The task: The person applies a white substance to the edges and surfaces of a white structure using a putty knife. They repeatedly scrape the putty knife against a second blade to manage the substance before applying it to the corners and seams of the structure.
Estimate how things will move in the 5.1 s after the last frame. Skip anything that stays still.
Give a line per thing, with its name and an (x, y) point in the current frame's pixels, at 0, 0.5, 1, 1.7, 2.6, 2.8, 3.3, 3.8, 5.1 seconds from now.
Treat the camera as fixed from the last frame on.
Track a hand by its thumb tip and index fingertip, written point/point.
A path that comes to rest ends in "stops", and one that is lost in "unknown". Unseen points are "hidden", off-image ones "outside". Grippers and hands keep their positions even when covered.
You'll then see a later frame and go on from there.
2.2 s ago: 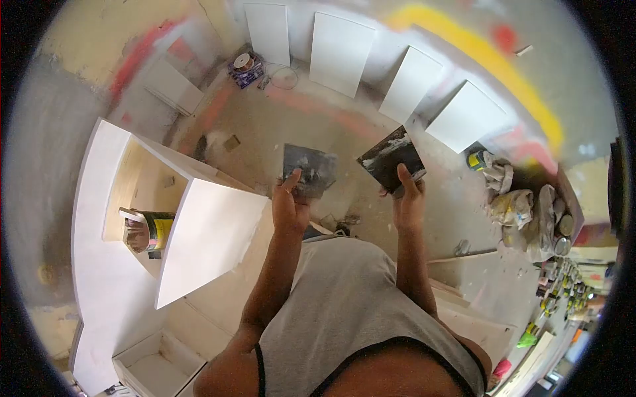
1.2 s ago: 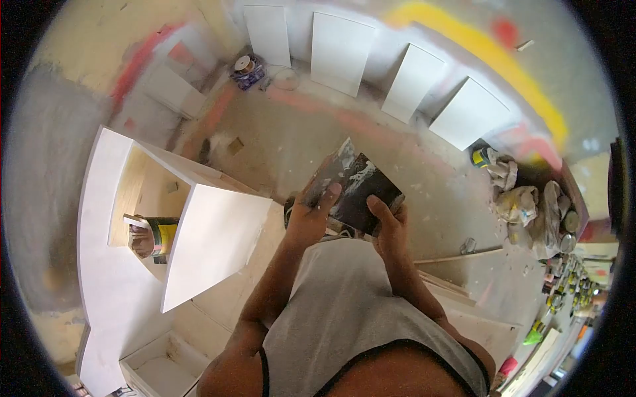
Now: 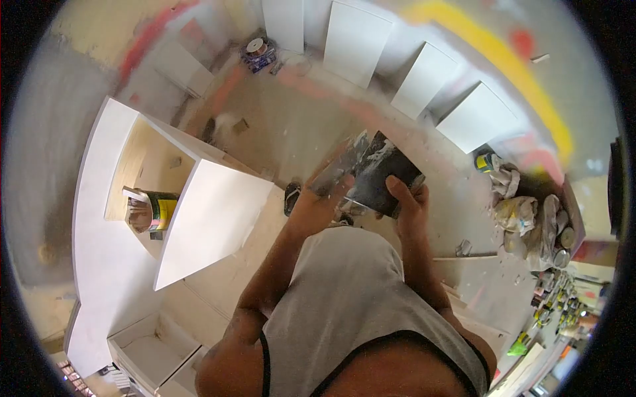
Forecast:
steel putty scraper blade: (338, 165) (339, 173) (339, 171) (332, 184) (329, 175) (333, 188) (324, 196) (275, 168) (216, 183)
steel putty scraper blade: (384, 175) (388, 174) (387, 173) (377, 185) (379, 174) (378, 187) (365, 193) (317, 157) (214, 166)
left hand: (352, 177)/(349, 151) (357, 187)/(357, 160) (354, 179)/(355, 147) (354, 188)/(353, 173) (344, 180)/(344, 178) (354, 191)/(352, 187) (331, 187)/(316, 174) (255, 155)/(261, 157) (199, 194)/(203, 200)
right hand: (392, 179)/(387, 173) (397, 176)/(393, 171) (391, 176)/(386, 168) (379, 184)/(377, 186) (392, 175)/(389, 163) (385, 183)/(384, 183) (370, 200)/(354, 186) (324, 172)/(308, 156) (220, 172)/(212, 175)

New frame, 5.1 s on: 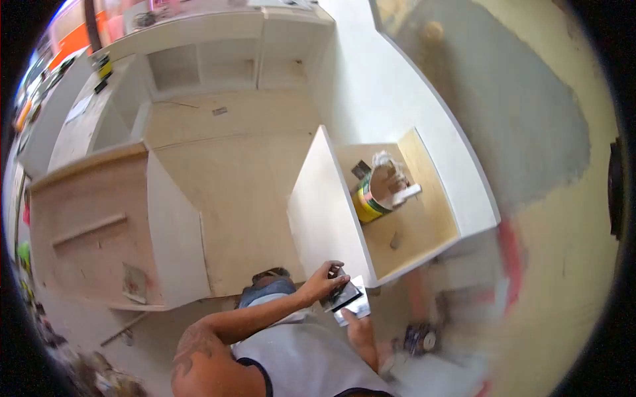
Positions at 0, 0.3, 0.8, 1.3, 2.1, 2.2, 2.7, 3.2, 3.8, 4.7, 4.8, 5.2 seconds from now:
steel putty scraper blade: (340, 295) (313, 307) (271, 321) (202, 248) (137, 231) (120, 232) (120, 251) (114, 225) (125, 235) (131, 235) (130, 234) (116, 229)
steel putty scraper blade: (354, 305) (318, 313) (275, 318) (213, 227) (152, 229) (142, 228) (144, 238) (129, 205) (111, 229) (125, 223) (124, 221) (111, 216)
left hand: (346, 276)/(340, 266) (309, 304)/(311, 295) (272, 321)/(281, 320) (195, 257)/(206, 254) (143, 243)/(135, 211) (131, 248)/(117, 209) (111, 236)/(125, 234) (102, 222)/(112, 219) (119, 229)/(135, 230) (131, 235)/(128, 212) (130, 238)/(131, 215) (115, 232)/(119, 207)
right hand: (344, 309)/(350, 294) (317, 319)/(318, 301) (282, 336)/(275, 318) (211, 241)/(218, 230) (153, 225)/(153, 226) (143, 225)/(142, 222) (144, 223)/(146, 220) (129, 210)/(132, 200) (121, 251)/(116, 227) (136, 244)/(128, 228) (134, 240)/(126, 224) (120, 241)/(112, 219)

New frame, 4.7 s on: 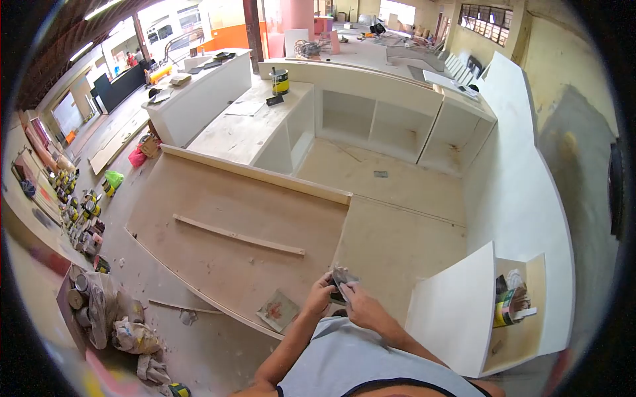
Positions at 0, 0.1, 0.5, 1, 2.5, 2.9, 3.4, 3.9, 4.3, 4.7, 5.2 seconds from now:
steel putty scraper blade: (336, 289) (336, 288) (335, 284) (339, 285) (345, 279) (346, 277) (340, 266) (388, 228) (447, 178) (478, 177) (499, 170)
steel putty scraper blade: (343, 281) (344, 279) (343, 275) (347, 281) (354, 277) (356, 275) (352, 261) (432, 216) (461, 179) (486, 176) (501, 162)
left hand: (338, 289)/(338, 266) (338, 293)/(342, 271) (335, 288)/(344, 265) (340, 283)/(347, 269) (350, 277)/(354, 264) (351, 272)/(355, 262) (345, 260)/(348, 249) (379, 212)/(384, 218) (447, 180)/(447, 176) (479, 178)/(480, 176) (494, 170)/(498, 170)
right hand: (350, 304)/(345, 286) (351, 300)/(346, 282) (347, 301)/(344, 278) (353, 291)/(349, 270) (356, 292)/(357, 271) (359, 290)/(359, 269) (363, 272)/(358, 256) (435, 216)/(430, 217) (465, 190)/(465, 180) (481, 184)/(485, 175) (501, 166)/(505, 163)

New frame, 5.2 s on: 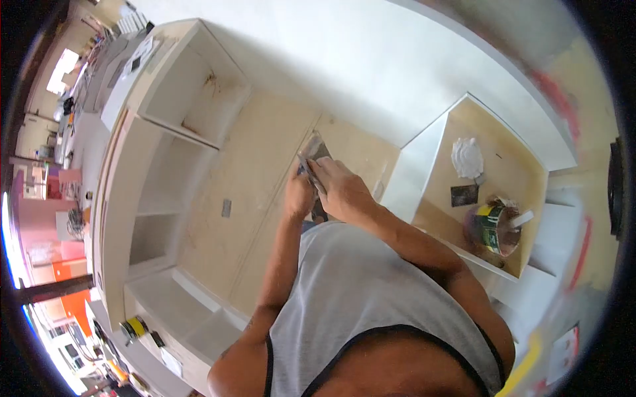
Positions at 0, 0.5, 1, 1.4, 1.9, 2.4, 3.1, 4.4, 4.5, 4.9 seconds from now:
steel putty scraper blade: (315, 154) (326, 113) (371, 81) (393, 126) (410, 107) (420, 101) (416, 102) (413, 105) (422, 122) (427, 99)
steel putty scraper blade: (312, 172) (341, 100) (381, 79) (401, 120) (421, 101) (431, 93) (426, 96) (452, 90) (437, 87) (422, 75)
left hand: (312, 175)/(312, 152) (327, 122)/(332, 100) (373, 90)/(377, 76) (399, 115)/(406, 113) (416, 100)/(420, 97) (420, 94)/(419, 92) (414, 97)/(413, 86) (425, 81)/(425, 93) (433, 89)/(431, 96) (421, 77)/(424, 88)
right hand: (321, 177)/(316, 158) (339, 108)/(340, 93) (388, 98)/(388, 79) (405, 136)/(402, 120) (422, 114)/(423, 97) (429, 98)/(428, 94) (422, 102)/(421, 99) (451, 98)/(450, 83) (442, 105)/(441, 80) (426, 122)/(430, 94)

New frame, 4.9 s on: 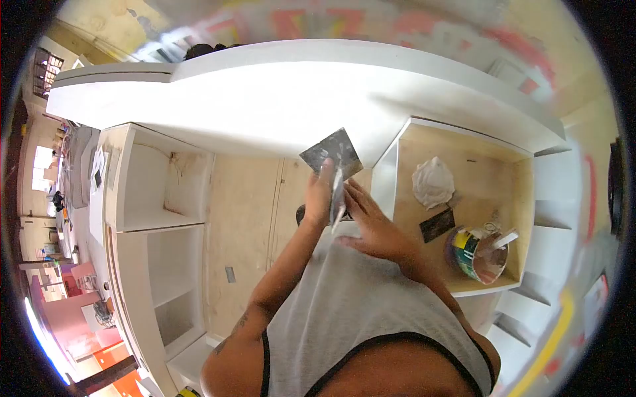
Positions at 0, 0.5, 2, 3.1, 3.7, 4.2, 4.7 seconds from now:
steel putty scraper blade: (338, 199) (378, 182) (361, 186) (237, 212) (203, 213) (253, 207) (279, 192)
steel putty scraper blade: (332, 156) (343, 184) (341, 198) (233, 225) (200, 219) (249, 209) (277, 193)
yellow and green can of putty: (479, 254) (479, 254) (481, 256) (345, 246) (301, 199) (314, 197) (346, 202)
flat white stirring stick: (505, 239) (505, 239) (505, 239) (374, 223) (303, 186) (318, 182) (350, 190)
left hand: (330, 161)/(339, 170) (348, 197)/(346, 186) (344, 182)/(350, 191) (228, 217)/(234, 223) (198, 208)/(202, 208) (252, 195)/(255, 201) (283, 178)/(283, 176)
right hand: (342, 230)/(339, 191) (387, 182)/(384, 181) (494, 265)/(500, 258) (370, 255)/(370, 255) (299, 200)/(299, 208) (313, 197)/(313, 203) (345, 201)/(350, 201)

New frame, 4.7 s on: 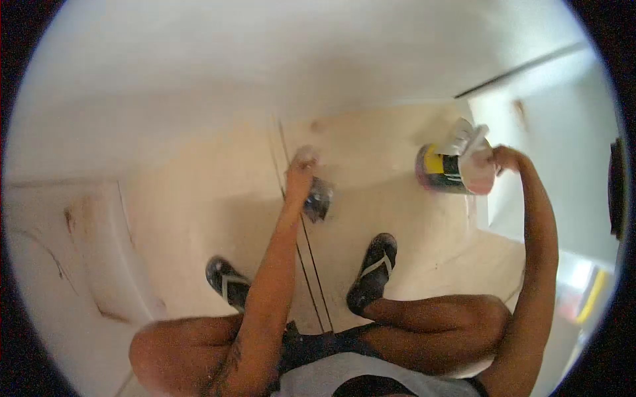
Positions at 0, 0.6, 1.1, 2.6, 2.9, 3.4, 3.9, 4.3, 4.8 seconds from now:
steel putty scraper blade: (318, 199) (309, 182) (316, 176) (424, 197) (436, 179) (421, 189) (397, 195) (393, 177) (421, 163)
steel putty scraper blade: (313, 205) (301, 185) (308, 179) (418, 195) (430, 177) (414, 190) (393, 198) (391, 182) (400, 172)
flat white stirring stick: (476, 140) (482, 160) (502, 147) (489, 180) (498, 168) (481, 170) (490, 162) stops
left hand: (318, 161)/(309, 156) (318, 147)/(310, 124) (328, 138)/(317, 125) (457, 158)/(445, 159) (468, 156)/(457, 149) (449, 166)/(442, 164) (384, 170)/(389, 177) (369, 151)/(380, 156) (394, 160)/(401, 161)
right hand: (486, 163)/(483, 161) (483, 150)/(476, 132) (516, 146)/(515, 139) (499, 180)/(501, 165) (505, 175)/(503, 178) (485, 178)/(485, 167) (496, 163)/(492, 166) (425, 175)/(420, 186) (430, 172)/(429, 172)

